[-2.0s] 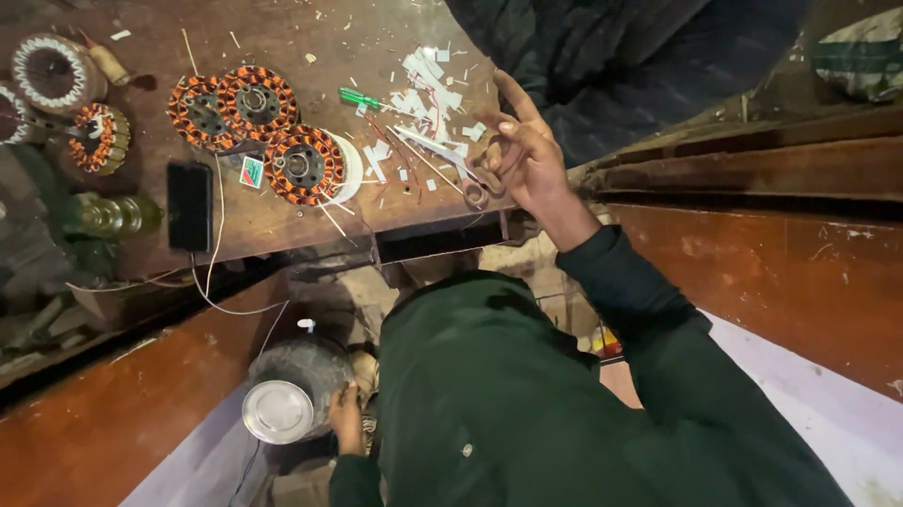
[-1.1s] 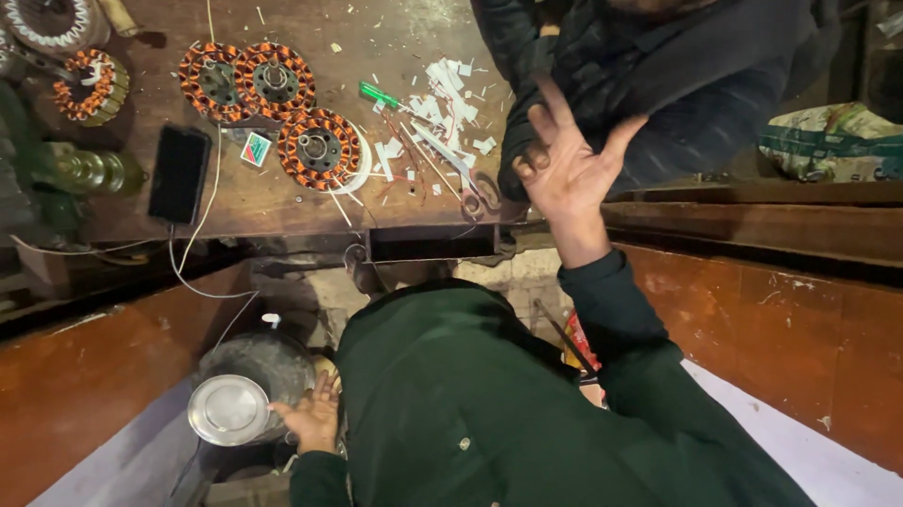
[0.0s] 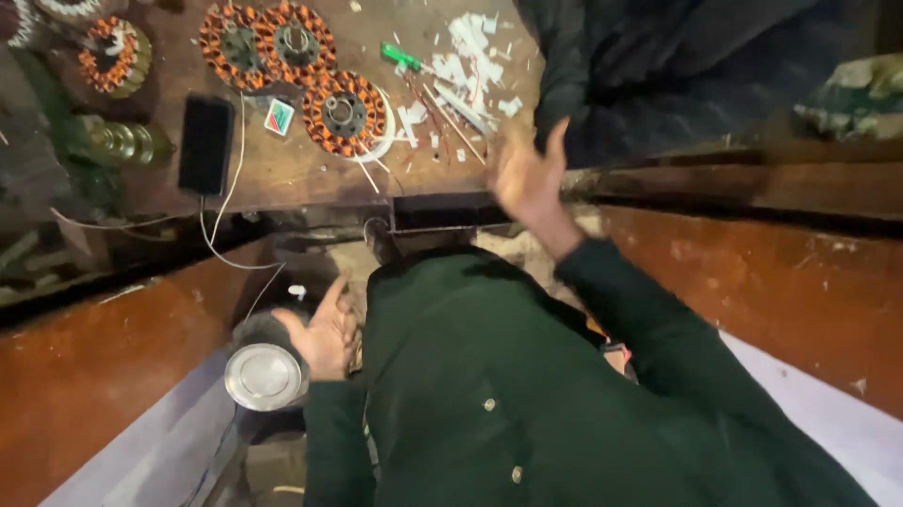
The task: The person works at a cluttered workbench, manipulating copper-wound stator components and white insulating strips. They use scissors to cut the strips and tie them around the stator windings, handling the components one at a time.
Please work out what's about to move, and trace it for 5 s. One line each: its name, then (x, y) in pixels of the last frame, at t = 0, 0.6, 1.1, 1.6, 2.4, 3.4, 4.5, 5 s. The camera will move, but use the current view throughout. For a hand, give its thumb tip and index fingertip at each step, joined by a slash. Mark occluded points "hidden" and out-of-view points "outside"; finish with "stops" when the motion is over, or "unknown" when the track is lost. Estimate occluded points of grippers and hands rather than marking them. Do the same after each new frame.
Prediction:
white thread spool: hidden hidden hidden hidden hidden hidden (464, 244) (520, 307)
wooden drawer: (449, 213) (449, 213) (449, 213) (449, 213) (449, 213) (458, 229) (448, 229) (448, 229)
left hand: (264, 305)/(352, 265) (255, 281)/(336, 257) (272, 295)/(349, 274) (209, 252)/(302, 207) (197, 229)/(297, 193) (302, 285)/(306, 294) (373, 335)/(366, 326) (437, 323)/(439, 318)
right hand: (574, 115)/(493, 114) (583, 90)/(507, 83) (544, 169)/(480, 172) (578, 67)/(498, 45) (566, 72)/(489, 48) (453, 269)/(444, 254) (462, 252)/(459, 235) (554, 316)/(516, 273)

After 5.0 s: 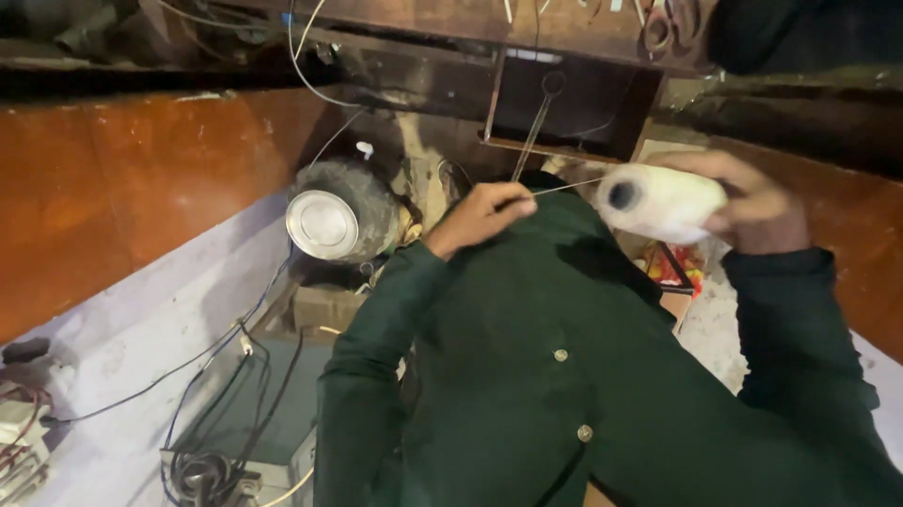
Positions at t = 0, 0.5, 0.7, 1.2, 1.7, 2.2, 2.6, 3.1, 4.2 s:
white thread spool: (660, 203) (788, 70) (614, 182) (584, 153) (559, 147) (610, 81) (592, 97) hidden hidden
wooden drawer: (567, 107) (567, 107) (567, 107) (567, 107) (567, 107) (567, 107) (569, 103) (573, 66) hidden
left hand: (531, 206)/(531, 203) (445, 238)/(446, 232) (382, 214)/(386, 211) (499, 193)/(500, 190) (517, 173)/(523, 166) (525, 220)/(521, 222) (439, 188)/(411, 165) (409, 206)/(391, 209) (505, 7)/outside
right hand: (717, 219)/(670, 160) (776, 130)/(855, 56) (640, 206)/(609, 145) (600, 186)/(595, 129) (585, 155)/(570, 114) (576, 86)/(621, 59) (562, 153)/(553, 142) (600, 87)/(603, 74) outside

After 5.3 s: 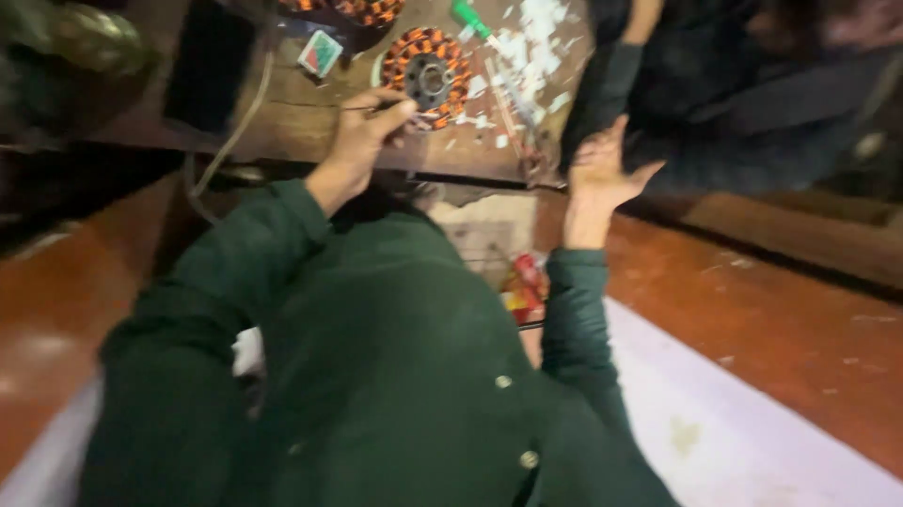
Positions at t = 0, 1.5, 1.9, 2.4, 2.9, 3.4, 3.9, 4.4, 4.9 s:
left hand: (409, 107)/(412, 104) (416, 118)/(410, 113) (424, 121)/(421, 107) (408, 140)/(393, 141) (409, 121)/(416, 106) (401, 128)/(425, 110) (401, 136)/(422, 118) (415, 129)/(424, 109) (411, 130)/(425, 112)
right hand: (685, 150)/(629, 92) (454, 127)/(461, 115) (445, 117)/(445, 107) (434, 120)/(435, 109) (448, 123)/(449, 103) (454, 136)/(442, 106) (444, 120)/(446, 111) (434, 147)/(434, 118) (428, 134)/(436, 118)

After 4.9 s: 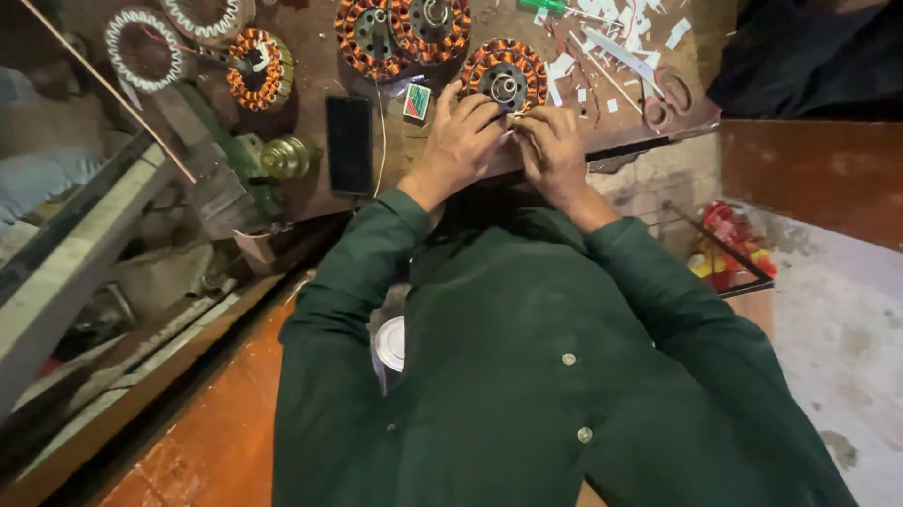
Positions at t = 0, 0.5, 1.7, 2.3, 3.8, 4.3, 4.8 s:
left hand: (501, 138)/(507, 119) (496, 133)/(498, 120) (490, 137)/(509, 120) (497, 134)/(503, 119) (504, 138)/(504, 121) (499, 128)/(494, 110) (389, 97)/(366, 81)
right hand: (519, 136)/(519, 120) (515, 137)/(521, 122) (518, 128)/(518, 109) (520, 127)/(524, 102) (569, 165)/(571, 159) (573, 148)/(599, 161) (596, 183)/(602, 172)

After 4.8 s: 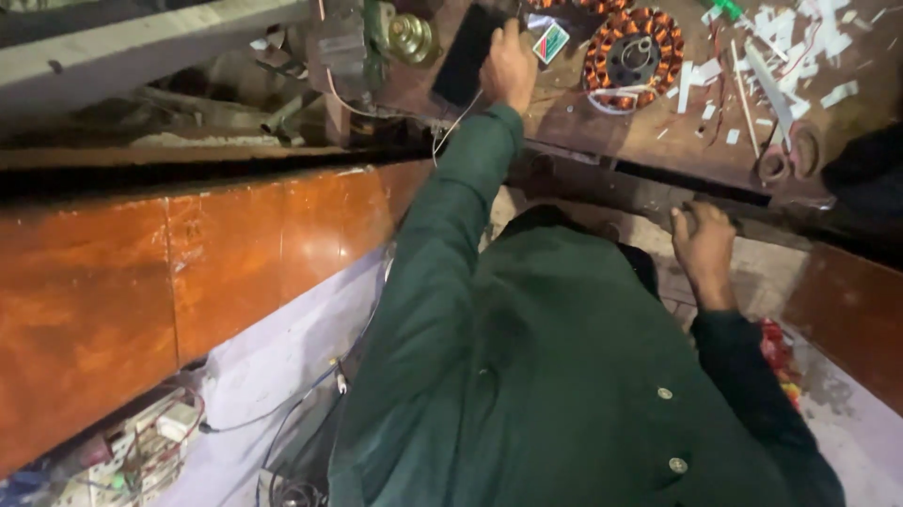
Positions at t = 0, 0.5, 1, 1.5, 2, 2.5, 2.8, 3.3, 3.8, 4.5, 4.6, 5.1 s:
scissors: (780, 118) (780, 118) (774, 105) (777, 110) (730, 196) (718, 165) (721, 168) (725, 177) (729, 168) (730, 164) (738, 165) (786, 123)
translucent insulating strip: (538, 23) (540, 26) (472, 22) outside (731, 116) (740, 126) (714, 123) (719, 132) (721, 135) hidden hidden hidden
left hand: (531, 19)/outside (517, 144)/(513, 103) (463, 53)/(427, 15) outside (717, 107)/(721, 88) (727, 113)/(729, 98) (729, 115)/(733, 101) (727, 118)/(735, 96) (733, 123)/(738, 102) (723, 131)/(726, 125) (705, 141)/(711, 132) (592, 119)/(595, 106)
right hand: (674, 209)/(685, 202) (700, 192)/(708, 187) (762, 161)/(780, 134) (783, 143)/(805, 103) (695, 249)/(706, 209) (689, 207)/(699, 161) (694, 210)/(702, 166) (683, 230)/(716, 183) (690, 214)/(713, 161) (692, 212)/(733, 161) (717, 200)/(746, 155) (663, 150)/(670, 104)

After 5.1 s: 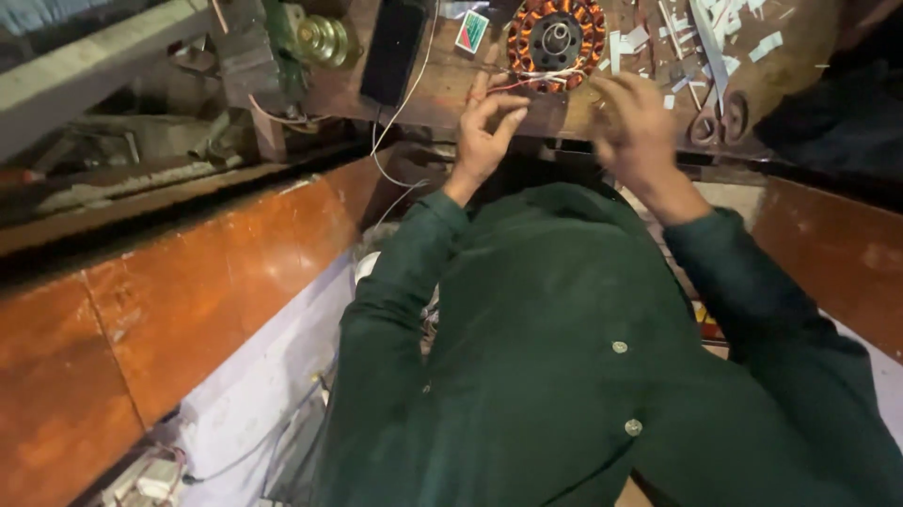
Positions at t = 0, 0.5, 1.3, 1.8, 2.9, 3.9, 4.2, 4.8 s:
left hand: (525, 107)/(526, 94) (546, 75)/(542, 65) (537, 92)/(527, 73) (536, 89)/(533, 27) (539, 66)/(536, 56) outside (546, 100)/(554, 71) (537, 80)/(551, 64)
right hand: (601, 129)/(599, 84) (577, 92)/(577, 68) (571, 78)/(566, 70) (572, 80)/(564, 70) (561, 93)/(571, 66) (560, 91)/(563, 69) stops

